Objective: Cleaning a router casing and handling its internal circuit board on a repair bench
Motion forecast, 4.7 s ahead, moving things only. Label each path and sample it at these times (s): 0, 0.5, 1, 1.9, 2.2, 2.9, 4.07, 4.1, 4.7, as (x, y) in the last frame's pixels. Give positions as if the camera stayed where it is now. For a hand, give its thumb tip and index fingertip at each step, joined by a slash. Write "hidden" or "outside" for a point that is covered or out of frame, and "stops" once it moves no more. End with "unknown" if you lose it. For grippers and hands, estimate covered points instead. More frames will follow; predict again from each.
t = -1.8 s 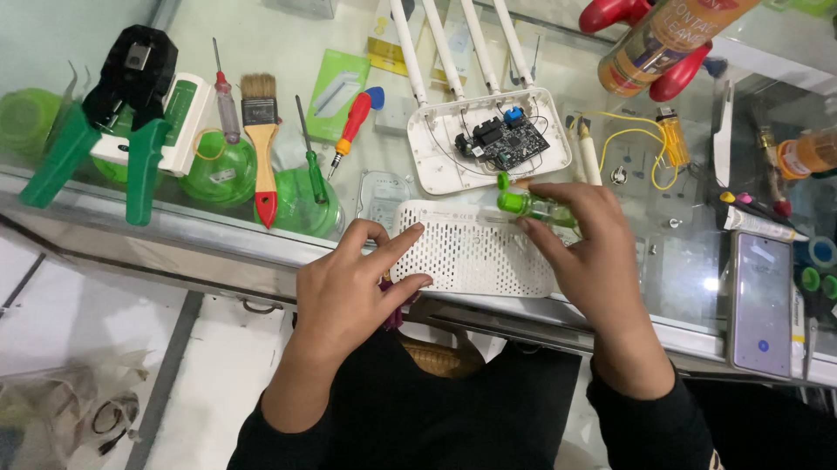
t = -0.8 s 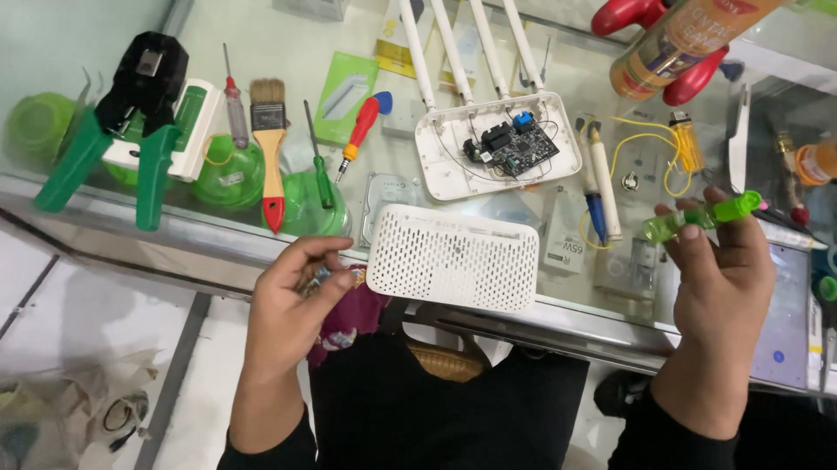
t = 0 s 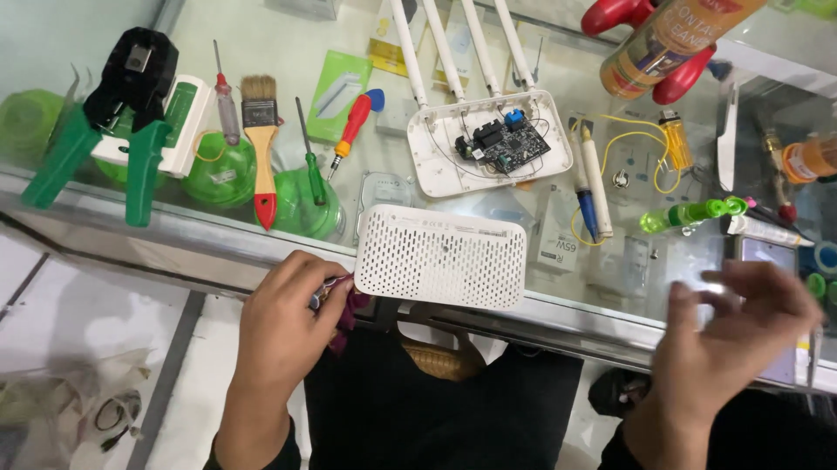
white perforated router cover: (441, 257) (455, 256) (475, 252) (475, 252) (475, 252) (483, 252) (476, 246) (478, 246) (487, 241)
maroon patterned cloth: (341, 311) (323, 306) (361, 265) (489, 384) (372, 316) (453, 220) (518, 222) (520, 219) (552, 273)
left hand: (346, 282)/(343, 276) (304, 276)/(308, 277) (327, 232)/(322, 229) (470, 375)/(486, 362) (362, 279)/(368, 267) (444, 250)/(460, 210) (514, 259)/(532, 216) (514, 254)/(532, 212) (561, 300)/(552, 293)
right hand: (687, 284)/(769, 279) (500, 318)/(526, 199) (511, 321)/(544, 210) (521, 378)/(519, 380) (541, 310)/(549, 271) (508, 310)/(556, 207) (510, 308)/(581, 206) (509, 308)/(585, 205) (522, 302)/(591, 197)

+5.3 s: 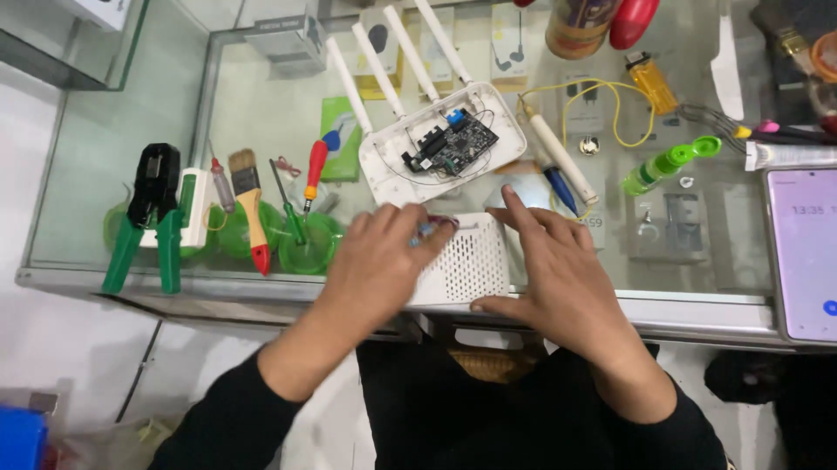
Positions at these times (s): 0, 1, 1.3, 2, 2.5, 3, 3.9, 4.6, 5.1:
white perforated router cover: (445, 258) (427, 251) (425, 251) (427, 249) (442, 250) (447, 248) (446, 243) (393, 268) (394, 265)
maroon patterned cloth: (432, 231) (375, 259) (376, 265) (398, 266) (427, 210) (400, 221) (351, 240) (290, 278) (292, 278)
open white router with antennas and circuit board: (442, 145) (442, 145) (442, 145) (442, 145) (442, 145) (442, 145) (442, 145) (442, 145) (424, 118)
left hand: (421, 251)/(450, 224) (385, 284)/(383, 243) (380, 276)/(390, 256) (401, 288)/(407, 262) (420, 242)/(434, 200) (409, 228)/(427, 190) (335, 236)/(338, 195) (266, 261)/(269, 241) (276, 255)/(276, 231)
right hand: (478, 312)/(508, 188) (464, 319)/(507, 228) (464, 316)/(502, 229) (461, 317)/(502, 230) (456, 316)/(510, 229) (457, 317)/(517, 227) (464, 309)/(514, 221) (451, 330)/(449, 211) (378, 218)/(394, 176)

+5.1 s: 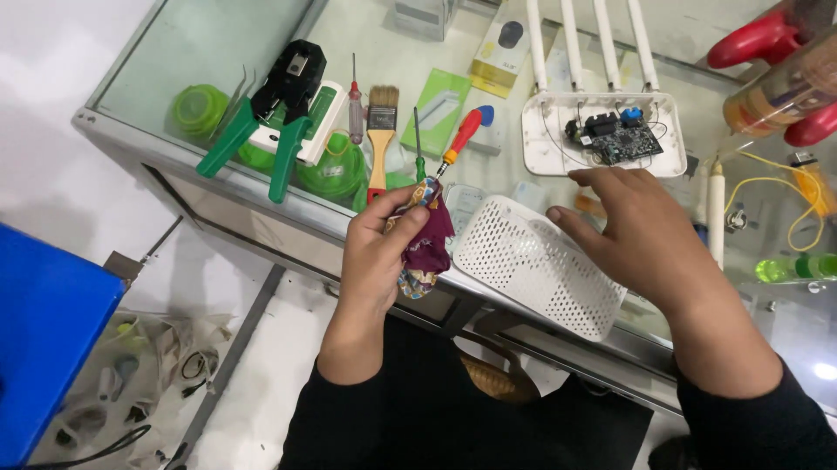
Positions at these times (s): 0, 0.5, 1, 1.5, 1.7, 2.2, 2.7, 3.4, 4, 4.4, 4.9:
white perforated router cover: (539, 268) (564, 258) (582, 258) (583, 254) (583, 252) (583, 252) (586, 252) (587, 254) stops
maroon patterned cloth: (424, 240) (417, 256) (509, 284) (517, 292) (508, 288) (527, 291) (521, 278) (532, 258) (535, 261) (463, 279) (500, 321)
left hand: (424, 211)/(422, 186) (401, 233)/(406, 215) (514, 291)/(534, 268) (517, 301)/(543, 277) (511, 294)/(537, 270) (532, 297)/(553, 274) (530, 286)/(545, 263) (522, 282)/(535, 255) (528, 285)/(536, 256) (540, 269)/(544, 243) (488, 304)/(525, 285)
right hand: (554, 216)/(572, 181) (554, 303)/(569, 219) (563, 304)/(589, 223) stops

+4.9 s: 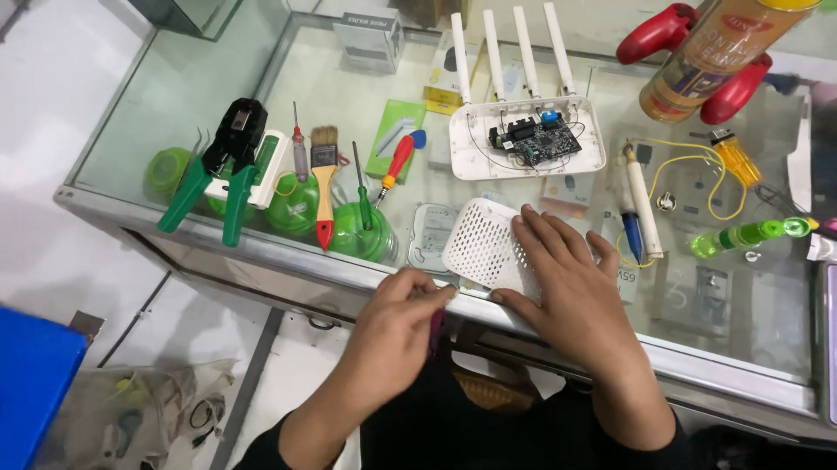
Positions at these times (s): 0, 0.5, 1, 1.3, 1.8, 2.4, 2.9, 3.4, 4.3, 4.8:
white perforated router cover: (518, 255) (517, 255) (514, 252) (518, 249) (520, 251) (523, 251) (515, 263) (551, 254) (601, 254) (574, 257)
maroon patterned cloth: (437, 326) (380, 309) (426, 266) (427, 214) (421, 220) (409, 275) (476, 334) (453, 284) (522, 249) (538, 258)
left hand: (426, 311)/(457, 289) (351, 296)/(351, 273) (454, 304)/(463, 270) (459, 250)/(466, 207) (456, 254)/(463, 213) (424, 315)/(452, 277) (451, 317)/(474, 288) (406, 258)/(424, 231) (587, 291)/(612, 270) (634, 300)/(645, 283)
right hand: (495, 298)/(515, 223) (519, 303)/(536, 207) (474, 293)/(501, 211) (474, 292)/(502, 212) (471, 289)/(503, 211) (469, 293)/(513, 204) (526, 259)/(534, 222) (589, 253)/(565, 236) (681, 257)/(563, 219) (635, 264)/(571, 252)

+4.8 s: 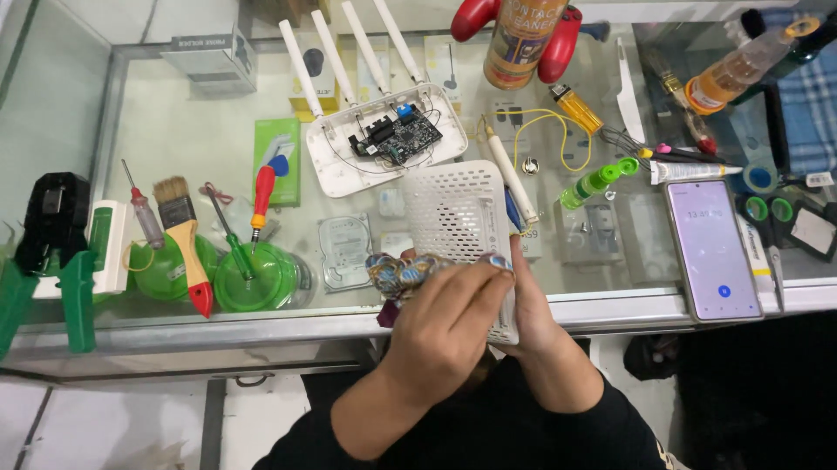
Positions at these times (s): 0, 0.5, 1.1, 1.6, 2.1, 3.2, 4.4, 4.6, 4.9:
white perforated router cover: (462, 248) (460, 254) (471, 251) (507, 247) (494, 254) (474, 251) (521, 261) (547, 255) (571, 273)
maroon patterned cloth: (403, 279) (414, 276) (410, 273) (400, 292) (412, 303) (415, 258) (377, 285) (376, 290) (386, 294)
left hand: (498, 295)/(507, 273) (514, 304)/(520, 277) (501, 290)/(506, 263) (356, 322)/(362, 317) (499, 356)/(507, 337) (482, 274)/(485, 262) (304, 249)/(304, 246) (307, 258)/(305, 257) (330, 264)/(328, 258)
right hand: (514, 240)/(459, 244) (517, 249)/(479, 254) (533, 247)/(476, 234) (572, 230)/(479, 200) (566, 253)/(461, 211) (537, 270)/(460, 255) (607, 252)/(475, 231) (637, 256)/(500, 210) (643, 280)/(509, 216)

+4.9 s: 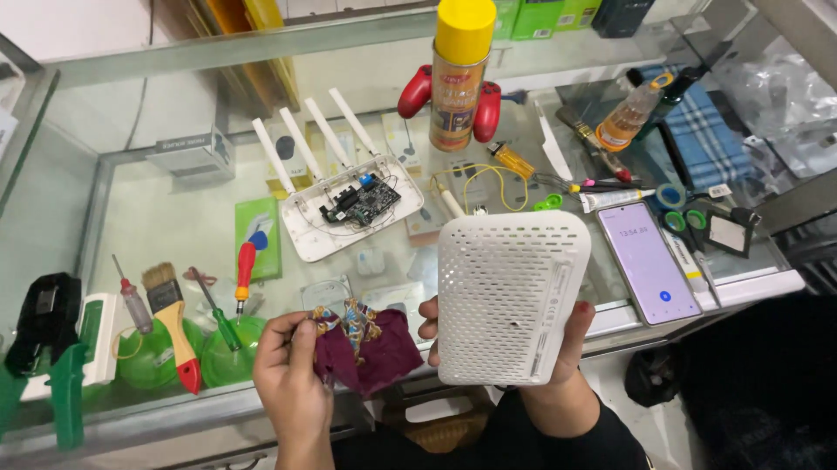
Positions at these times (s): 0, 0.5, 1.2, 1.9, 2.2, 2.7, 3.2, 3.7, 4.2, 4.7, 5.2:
white perforated router cover: (507, 299) (493, 323) (444, 311) (367, 307) stops
maroon patterned cloth: (362, 346) (363, 348) (263, 418) (300, 361) (288, 407) (393, 368) (405, 371) (362, 366) (379, 366) (406, 384) (460, 363)
left hand: (307, 326)/(305, 320) (314, 325)/(314, 321) (191, 412)/(192, 400) (328, 359)/(333, 325) (270, 411)/(259, 376) (337, 348)/(360, 322) (338, 344)/(350, 319) (281, 361)/(274, 322) (327, 282)/(322, 272) (365, 312)/(378, 304) (391, 367)/(388, 335)
right hand: (562, 295)/(452, 259) (555, 347)/(477, 305) (441, 362)/(452, 297) (508, 295)/(500, 281) (522, 298)/(529, 308) (427, 343)/(420, 341) (447, 327)/(441, 335) (462, 350)/(457, 336) (458, 418)/(415, 370) (456, 338)/(424, 345) (494, 307)/(449, 311)

